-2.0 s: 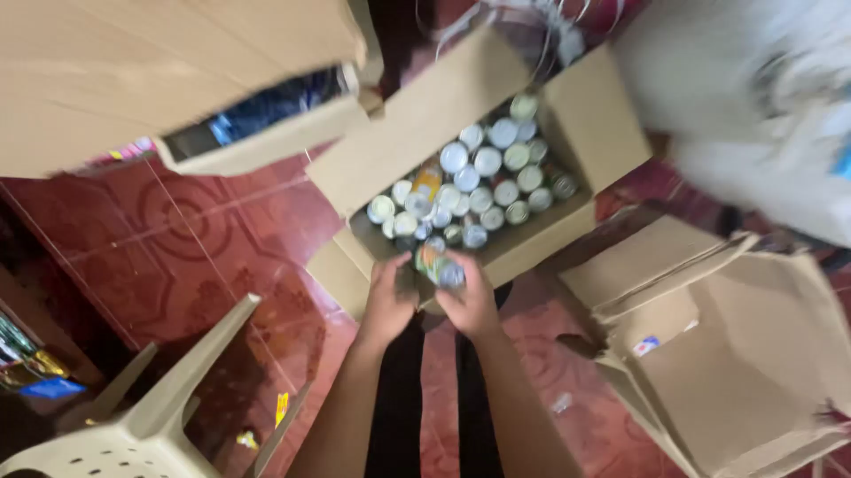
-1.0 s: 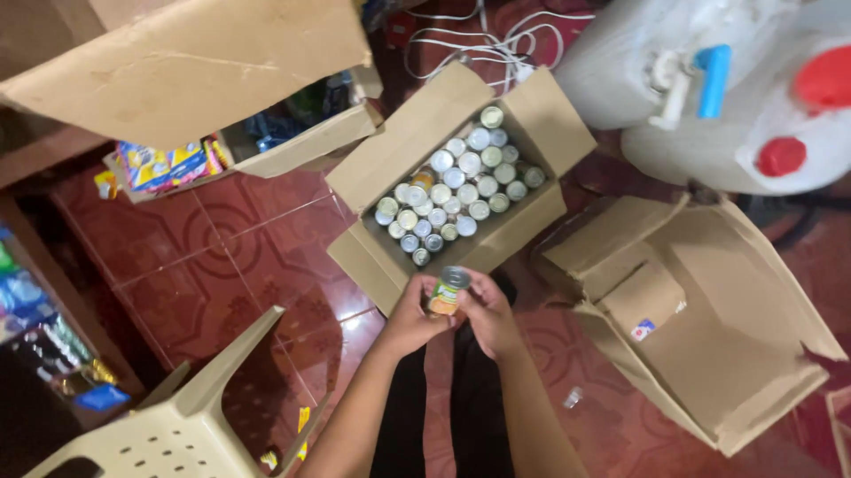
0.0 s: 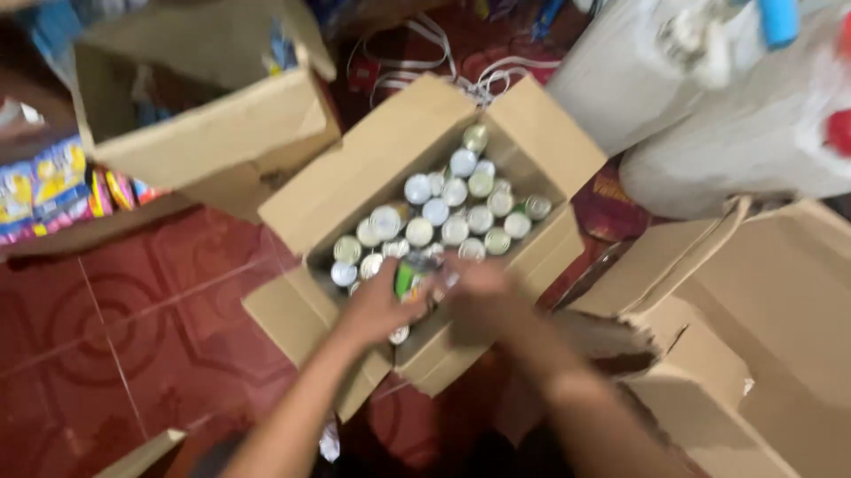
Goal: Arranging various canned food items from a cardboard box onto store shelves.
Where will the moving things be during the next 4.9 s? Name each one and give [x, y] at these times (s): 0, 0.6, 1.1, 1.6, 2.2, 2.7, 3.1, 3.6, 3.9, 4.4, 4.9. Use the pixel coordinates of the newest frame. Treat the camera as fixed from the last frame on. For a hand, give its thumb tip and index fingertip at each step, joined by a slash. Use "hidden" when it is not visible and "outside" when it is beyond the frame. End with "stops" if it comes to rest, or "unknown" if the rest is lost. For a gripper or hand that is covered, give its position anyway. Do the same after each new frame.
green Fresca tuna can: [414, 276] [404, 262] [396, 278] [395, 265] [402, 266] [404, 270] [399, 263] [398, 260] [405, 256] [401, 254] [404, 261]
green Fresca tuna can: hidden hidden [476, 208] [440, 202] [412, 212] [408, 209] [402, 205] [401, 204] [407, 202] [407, 197] [401, 193]
left hand: [425, 306]/[400, 266] [420, 280]/[405, 238] [409, 298]/[407, 257] [404, 286]/[389, 244] [417, 281]/[408, 235] [413, 281]/[417, 235] [426, 268]/[413, 234] [422, 263]/[409, 227] [429, 261]/[409, 227] [424, 250]/[405, 216] [393, 228]/[396, 214]
right hand: [437, 273]/[441, 251] [449, 231]/[462, 202] [442, 244]/[461, 203] [457, 192]/[438, 166] [427, 205]/[408, 172] [411, 223]/[398, 167] [402, 226]/[398, 166] [397, 229]/[398, 163] [405, 225]/[400, 155] [404, 220]/[404, 145] [396, 217]/[395, 188]

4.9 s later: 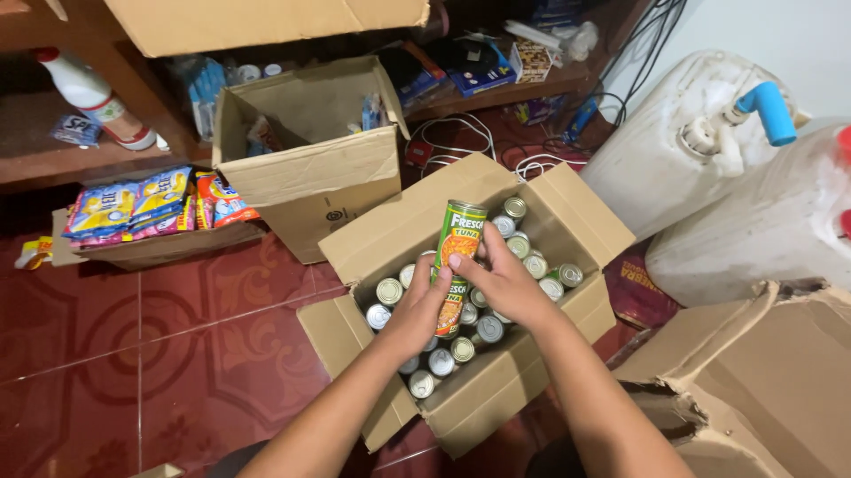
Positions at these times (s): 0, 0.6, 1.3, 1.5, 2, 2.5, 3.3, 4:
green Fresca tuna can: [449, 304] [444, 295] [426, 253] [440, 199] outside outside outside outside
green Fresca tuna can: [460, 239] [444, 223] [425, 180] [444, 108] outside outside outside outside
left hand: [448, 268]/[448, 260] [425, 254]/[445, 255] [406, 221]/[418, 199] [422, 164]/[428, 136] outside outside outside outside
right hand: [452, 259]/[454, 235] [451, 248]/[439, 228] [430, 235]/[425, 207] [443, 180]/[435, 156] outside outside outside outside

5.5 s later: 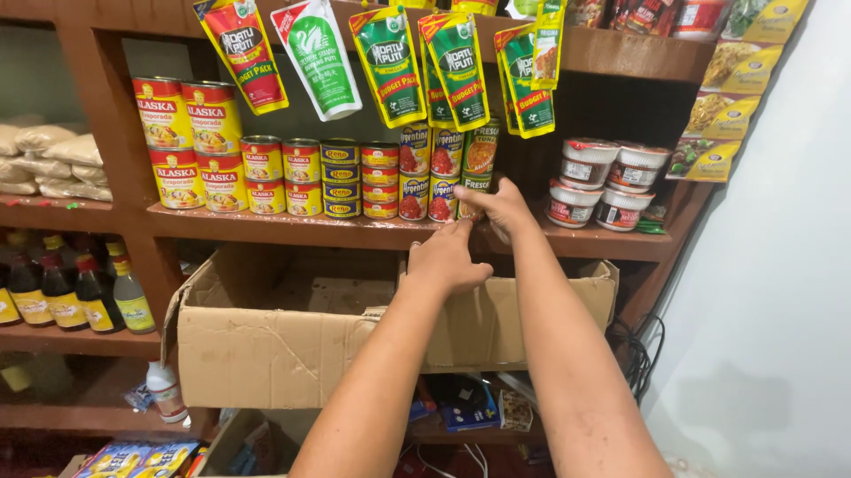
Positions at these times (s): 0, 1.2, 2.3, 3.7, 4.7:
left hand: [484, 270]/[465, 215] [490, 261]/[464, 220] outside outside outside
right hand: [458, 193]/[466, 176] [466, 211]/[466, 193] outside outside outside

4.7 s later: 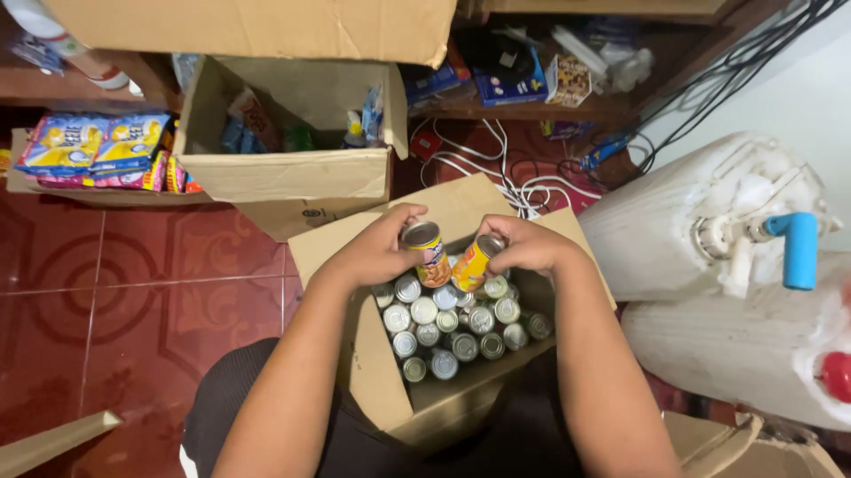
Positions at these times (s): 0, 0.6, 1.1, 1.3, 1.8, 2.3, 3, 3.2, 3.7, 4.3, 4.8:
yellow and blue sausage can: [428, 255] [429, 259] [428, 264] [424, 265] [450, 267] [448, 261] [447, 277] stops
yellow Argentina meat can: [476, 263] [465, 206] [456, 217] [460, 215] [488, 227] [505, 221] [516, 214] [514, 215] [482, 216] [449, 233] [442, 262]
yellow Argentina meat can: hidden hidden hidden hidden hidden hidden hidden hidden hidden [408, 286] [384, 244]
left hand: [429, 258]/[427, 213] [435, 251]/[443, 228] [436, 257]/[441, 232] [440, 254]/[443, 231] [461, 291]/[462, 252] [466, 280]/[467, 245] [453, 265]/[457, 259] [442, 255]/[449, 248] [398, 292]/[399, 291] [412, 306]/[399, 284] [371, 225]/[365, 228]
right hand: [490, 272]/[478, 252] [485, 195]/[481, 189] [464, 209]/[467, 197] [464, 212]/[467, 198] [484, 235]/[496, 213] [498, 231]/[513, 208] [508, 222]/[521, 202] [507, 224]/[519, 203] [476, 225]/[485, 203] [445, 243]/[451, 218] [439, 259]/[423, 245]

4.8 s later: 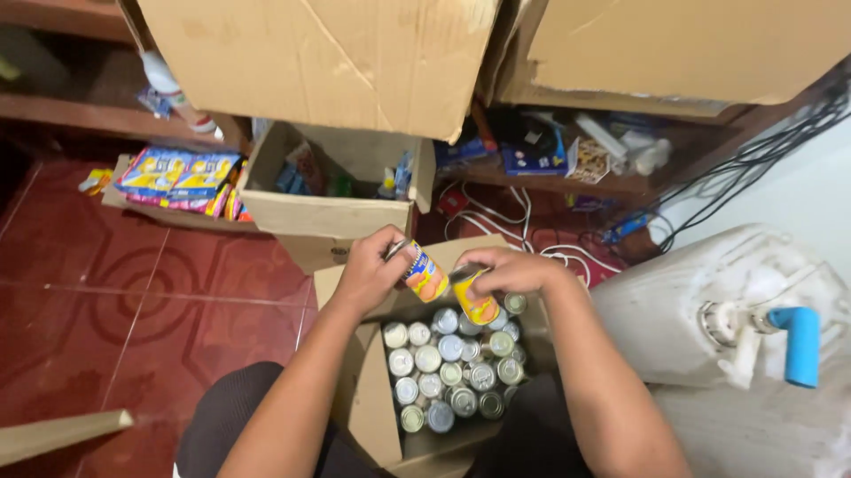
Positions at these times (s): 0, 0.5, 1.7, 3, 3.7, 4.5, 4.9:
yellow Argentina meat can: [475, 296] [438, 286] [699, 27] outside outside outside outside
yellow Argentina meat can: [420, 271] [401, 245] outside outside outside outside outside
left hand: [410, 251]/[404, 254] [408, 227]/[404, 223] outside outside outside outside outside
right hand: [472, 292]/[457, 278] [428, 285]/[411, 258] outside outside outside outside outside

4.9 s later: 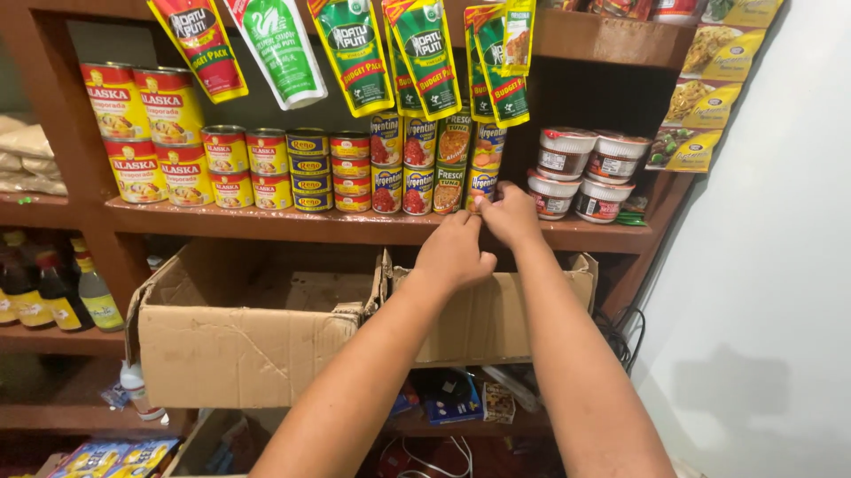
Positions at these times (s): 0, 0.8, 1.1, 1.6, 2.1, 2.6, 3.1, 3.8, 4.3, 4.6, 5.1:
left hand: [486, 254]/[477, 209] [483, 247]/[479, 236] [485, 250]/[478, 235] [483, 258]/[476, 235] [481, 253]/[482, 223] [435, 384]/[438, 361] outside outside outside outside outside
right hand: [478, 197]/[488, 189] [476, 199]/[493, 196] [477, 200]/[494, 197] [475, 201]/[494, 196] [483, 208]/[497, 198] [468, 363]/[468, 351] outside outside outside outside outside

